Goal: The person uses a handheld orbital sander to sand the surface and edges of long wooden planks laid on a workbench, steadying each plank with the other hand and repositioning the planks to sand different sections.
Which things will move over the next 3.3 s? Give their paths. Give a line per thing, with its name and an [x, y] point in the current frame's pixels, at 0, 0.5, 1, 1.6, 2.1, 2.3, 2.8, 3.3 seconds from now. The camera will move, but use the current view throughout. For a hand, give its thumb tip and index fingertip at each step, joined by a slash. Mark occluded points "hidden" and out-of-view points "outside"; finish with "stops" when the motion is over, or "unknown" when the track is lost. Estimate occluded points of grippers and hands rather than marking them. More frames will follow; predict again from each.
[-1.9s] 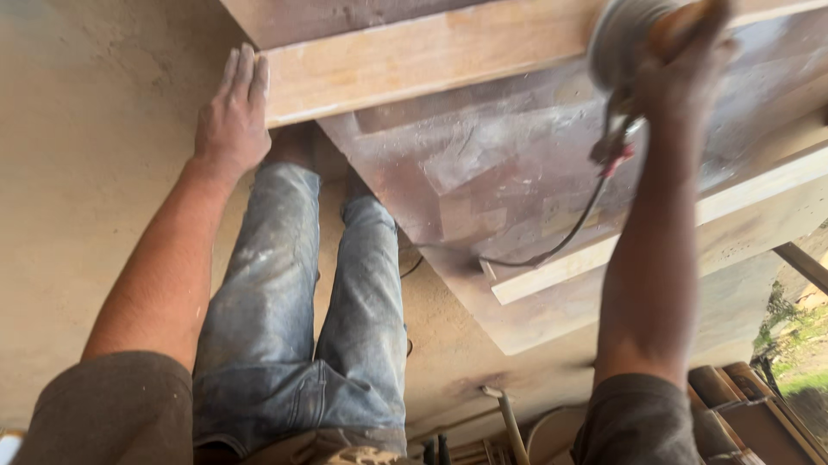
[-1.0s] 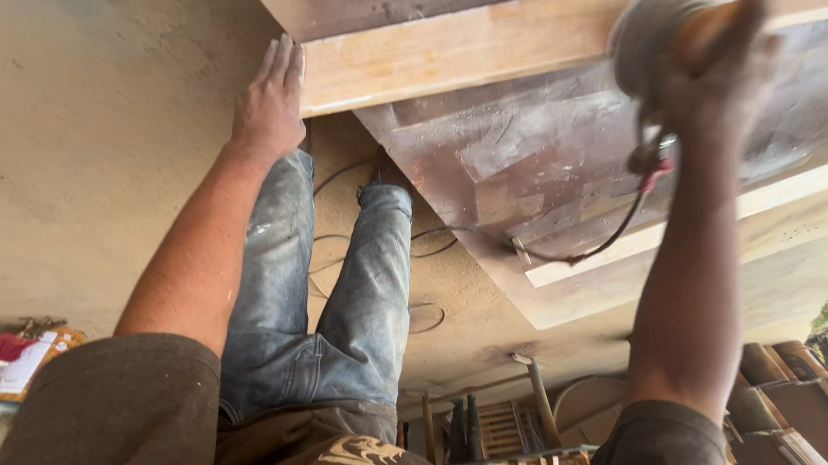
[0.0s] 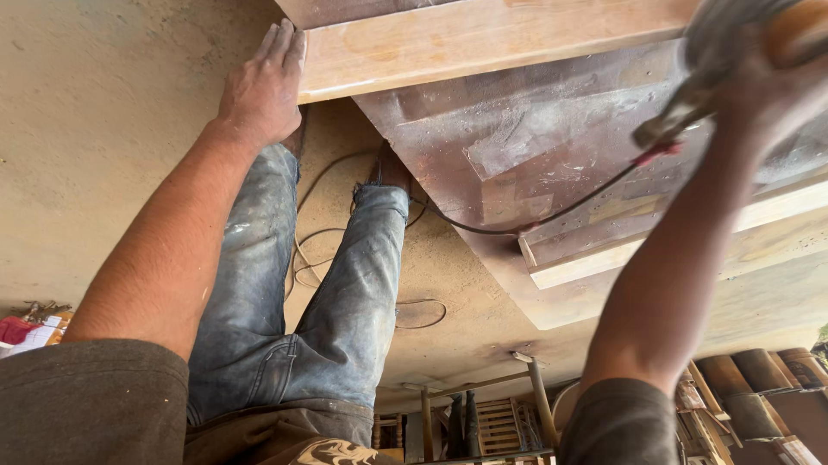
orange and grey orbital sander: [757, 36] [533, 75] [649, 63] [639, 57] [441, 100] [620, 78] [440, 95] [754, 146]
long pale wooden plank: [530, 28] [599, 19] [560, 41] [554, 38] [554, 42] [527, 45] [535, 49] [528, 50]
left hand: [276, 95]/[291, 29] [300, 98]/[312, 33] [344, 111]/[357, 49] [356, 109]/[362, 44] [352, 112]/[358, 47] [349, 111]/[359, 46] [344, 109]/[356, 57] [346, 106]/[351, 49]
right hand: [739, 39]/outside [517, 95]/[566, 68] [638, 89]/outside [618, 90]/outside [449, 133]/[462, 90] [609, 110]/[686, 52] [433, 136]/[452, 92] [735, 131]/[809, 117]

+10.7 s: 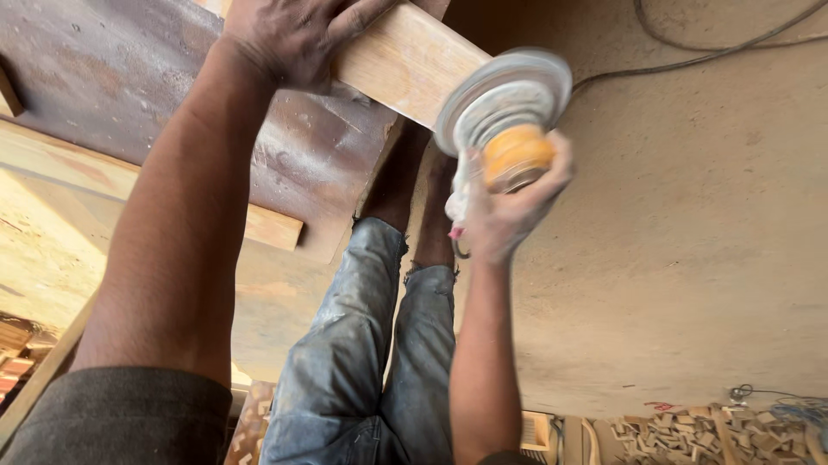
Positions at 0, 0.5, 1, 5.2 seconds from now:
orange and grey orbital sander: [508, 129] [437, 207] [533, 145] [335, 101]
right hand: [466, 154]/[546, 141] [423, 217]/[479, 195] [508, 164]/[572, 139] [357, 138]/[352, 29]

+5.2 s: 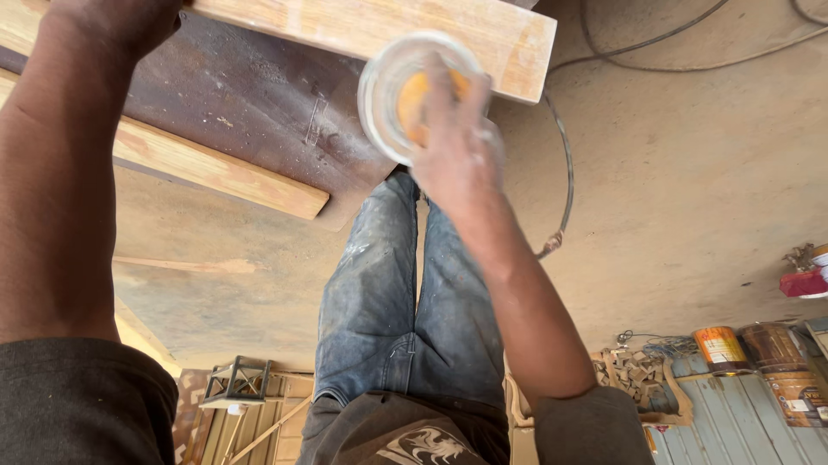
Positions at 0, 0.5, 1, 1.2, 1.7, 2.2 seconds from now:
orange and grey orbital sander: [420, 103] [645, 169] [532, 124] [576, 105] outside outside
long pale wooden plank: hidden hidden outside outside outside [381, 71]
right hand: [430, 129]/[444, 58] [609, 192]/[680, 140] [528, 165]/[552, 103] [576, 147]/[611, 68] [700, 42]/outside [608, 31]/outside

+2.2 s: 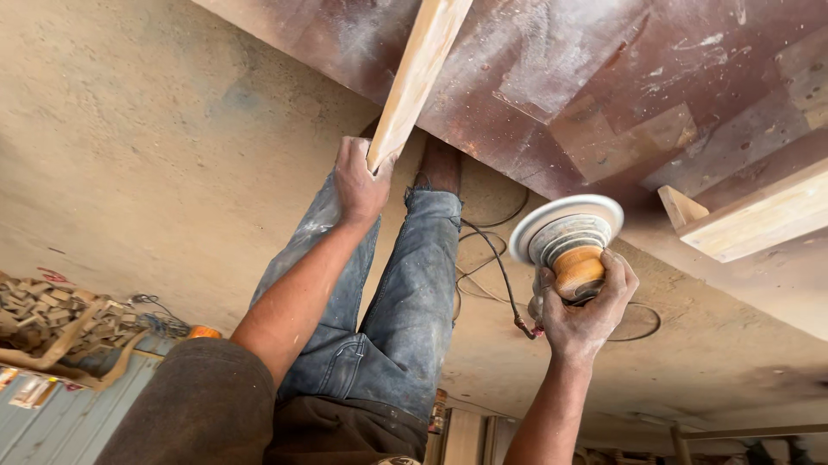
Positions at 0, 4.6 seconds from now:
long pale wooden plank: [430, 45] outside

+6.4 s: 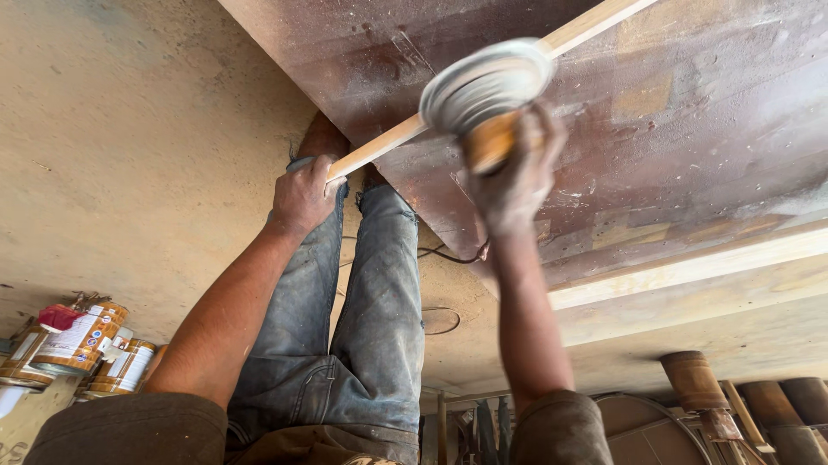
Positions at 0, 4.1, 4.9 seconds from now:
long pale wooden plank: [556, 43] [480, 42] [483, 16]
left hand: [343, 179]/[331, 164] [364, 105]/[359, 83] [340, 106]/[335, 70]

